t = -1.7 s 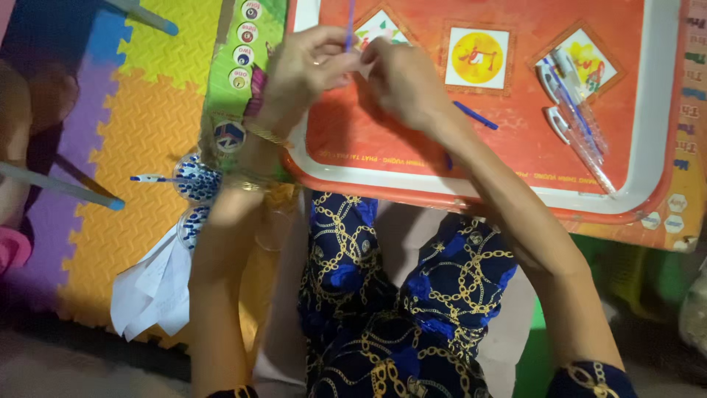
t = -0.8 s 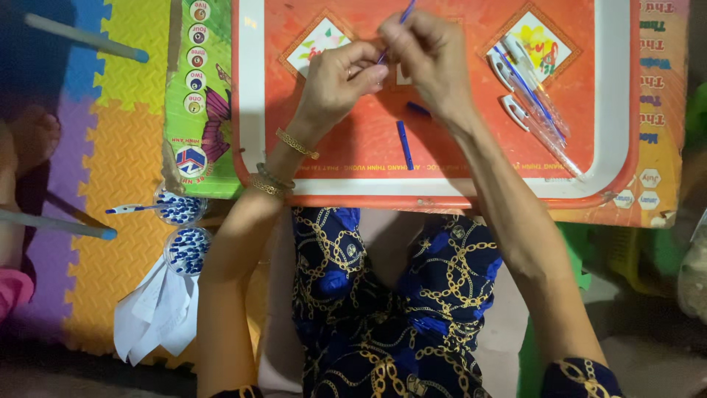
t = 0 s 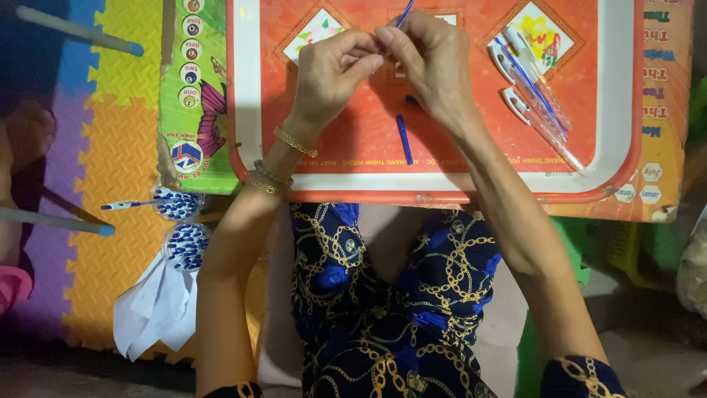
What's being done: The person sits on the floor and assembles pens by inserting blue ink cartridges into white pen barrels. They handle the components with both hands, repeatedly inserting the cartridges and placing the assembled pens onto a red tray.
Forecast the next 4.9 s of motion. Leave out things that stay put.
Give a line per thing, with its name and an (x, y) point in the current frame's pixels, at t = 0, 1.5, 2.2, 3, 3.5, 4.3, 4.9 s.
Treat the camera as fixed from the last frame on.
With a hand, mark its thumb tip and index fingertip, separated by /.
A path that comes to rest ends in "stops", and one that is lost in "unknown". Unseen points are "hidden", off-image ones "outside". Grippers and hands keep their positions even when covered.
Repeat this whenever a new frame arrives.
thin blue ink cartridge: (400, 22) (573, 110) (628, 47) hidden hidden hidden hidden
white and clear pen barrel: (541, 129) (507, 103) (525, 81) (548, 69) (434, 50) (454, 56) (487, 55)
blue plastic pen plunger: (404, 139) (404, 139) (404, 139) (404, 139) (404, 139) (554, 69) (559, 21)
left hand: (382, 57)/(384, 50) (517, 90)/(503, 77) (517, 86)/(525, 80) (540, 78)/(573, 34) outside (465, 33)/outside (485, 70)/(503, 32)
right hand: (381, 28)/(390, 54) (545, 108)/(535, 114) (633, 32)/(617, 41) outside/(624, 42) (400, 136)/(414, 114) (519, 82)/(559, 46) outside

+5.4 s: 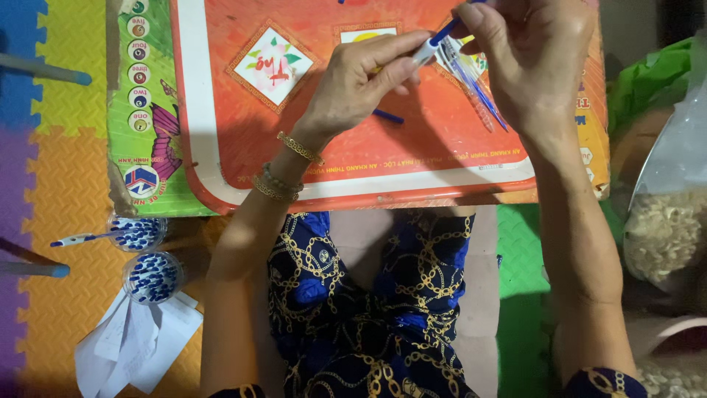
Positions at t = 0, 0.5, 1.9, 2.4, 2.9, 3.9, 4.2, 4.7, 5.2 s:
white and clear pen barrel: (413, 61) (411, 67) (400, 87) (403, 87) (404, 85) (397, 77) (391, 70) (387, 71) (381, 67)
blue plastic pen plunger: (451, 27) (449, 31) (448, 30) (443, 30) (445, 32) (428, 24) (422, 17) hidden hidden
left hand: (415, 63)/(431, 35) (419, 71)/(436, 38) (408, 65)/(434, 52) (408, 65)/(433, 54) (409, 67)/(435, 50) (401, 54)/(426, 37) (397, 47)/(418, 32) (392, 47)/(415, 34) (387, 39)/(409, 23)
right hand: outside/(463, 28) outside/(471, 18) outside/(466, 25) outside/(458, 29) outside/(472, 37) outside/(489, 31) outside/(472, 33) outside/(437, 29) outside/(425, 16)

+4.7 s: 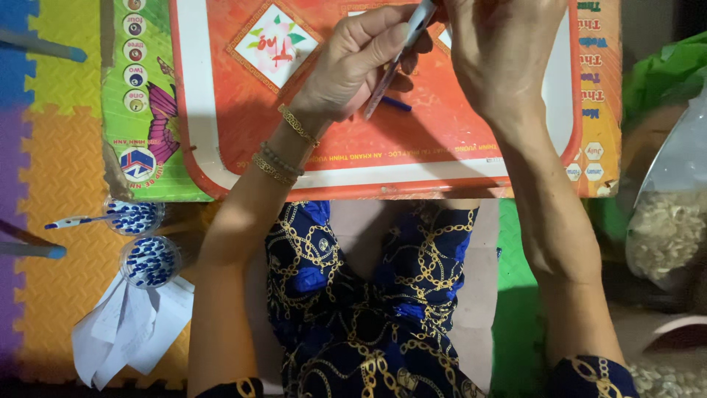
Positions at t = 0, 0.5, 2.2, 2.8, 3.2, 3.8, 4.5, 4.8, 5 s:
white and clear pen barrel: (399, 57) (392, 53) (50, 168) (84, 272) (96, 232) (110, 227) (61, 209) (76, 209) (85, 208)
left hand: (405, 31)/(430, 18) (401, 23)/(424, 6) outside (78, 261)/(63, 276) (97, 222)/(86, 227) (110, 215)/(100, 215) (44, 199)/(42, 201) (68, 194)/(66, 199) (78, 196)/(51, 192)
right hand: outside/(455, 13) outside (408, 32)/(406, 34) (413, 36)/(413, 38) (412, 43)/(410, 44) (392, 58)/(393, 58) (401, 54)/(402, 54) stops

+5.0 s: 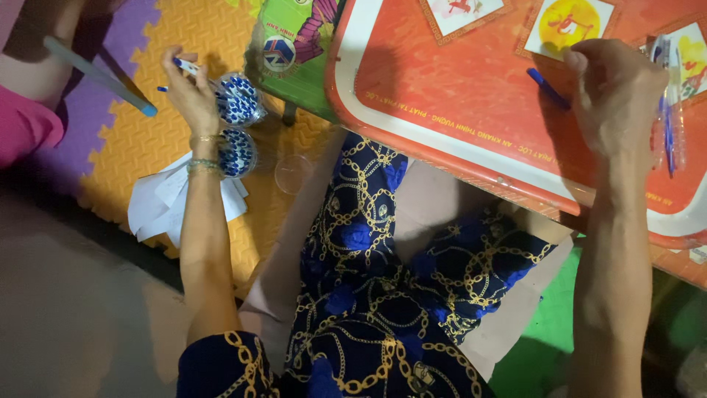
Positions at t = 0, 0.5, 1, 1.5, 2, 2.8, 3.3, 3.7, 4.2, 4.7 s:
white and clear pen barrel: (200, 75) (204, 75) (191, 93) (201, 73) (203, 84) (197, 80) (201, 87) (196, 88) (187, 133) (193, 140)
assembled white and blue pen: (171, 91) (171, 91) (171, 91) (199, 81) (210, 88) (201, 92) (197, 93) (190, 95) (182, 140) (189, 148)
left hand: (199, 62)/(182, 47) (197, 62)/(190, 54) (178, 80)/(177, 80) (200, 63)/(207, 57) (203, 66)/(194, 56) (195, 69)/(172, 45) (200, 85)/(177, 62) (199, 75)/(197, 70) (188, 121)/(186, 118) (196, 133)/(198, 132)
right hand: (576, 47)/(576, 53) (573, 50)/(574, 54) (574, 57)/(573, 58) (579, 61)/(578, 60) (609, 43)/(595, 43) (611, 80)/(602, 91) (624, 77)/(623, 80) (628, 76)/(621, 78) (630, 75)/(623, 78) (630, 70)/(624, 77)

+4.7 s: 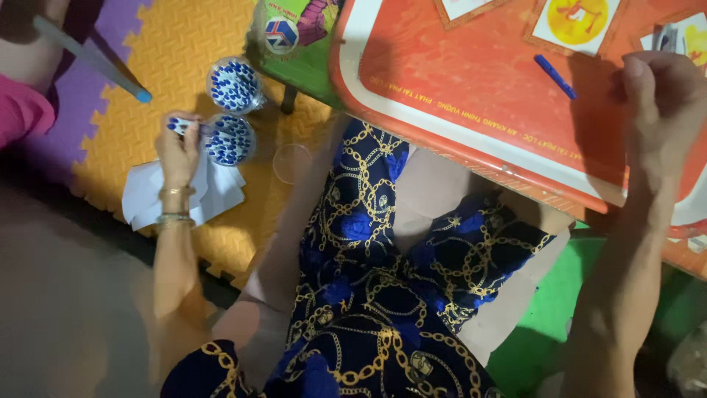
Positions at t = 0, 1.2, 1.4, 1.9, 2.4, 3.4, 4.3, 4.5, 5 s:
thin blue ink cartridge: (675, 121) (675, 121) (675, 121) (675, 121) (658, 103) outside (667, 143) (682, 142) (651, 138)
left hand: (194, 118)/(196, 117) (300, 61)/(304, 48) (423, 64)/(453, 48) (578, 105)/(581, 94) (565, 129)/(573, 122) (574, 165)/(580, 158) (569, 154)/(574, 151) (571, 153)/(574, 148) (568, 150)/(582, 142)
right hand: (634, 59)/(628, 66) (595, 197)/(594, 171) (571, 144)/(558, 145) (574, 103)/(593, 100) (651, 142)/(660, 156) (636, 147)/(634, 144) (605, 148)/(604, 151) (615, 145)/(618, 149) (610, 142)/(625, 127)

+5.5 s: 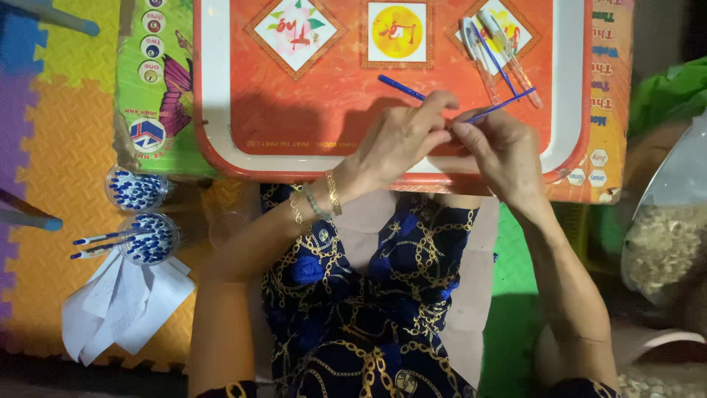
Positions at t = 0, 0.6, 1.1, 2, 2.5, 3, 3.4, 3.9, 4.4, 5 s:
blue plastic pen plunger: (402, 87) (402, 87) (402, 87) (402, 87) (402, 87) (402, 87) (402, 87) (466, 25) outside outside
thin blue ink cartridge: (492, 108) (584, 84) (603, 70) (634, 2) outside outside hidden hidden hidden hidden
white and clear pen barrel: (481, 64) (483, 81) (464, 73) (505, 54) (473, 38) (449, 28) (397, 11) (412, 20) (427, 23) (438, 24)
left hand: (451, 135)/(453, 108) (487, 51)/(467, 36) (466, 56)/(472, 55) (505, 69)/(527, 52) (480, 54)/(503, 7) (459, 45)/outside outside (426, 14)/outside (437, 27)/outside (443, 32)/outside
right hand: (457, 126)/(453, 129) (550, 81)/(539, 90) (567, 67)/(558, 73) (619, 3)/(613, 9) outside unknown

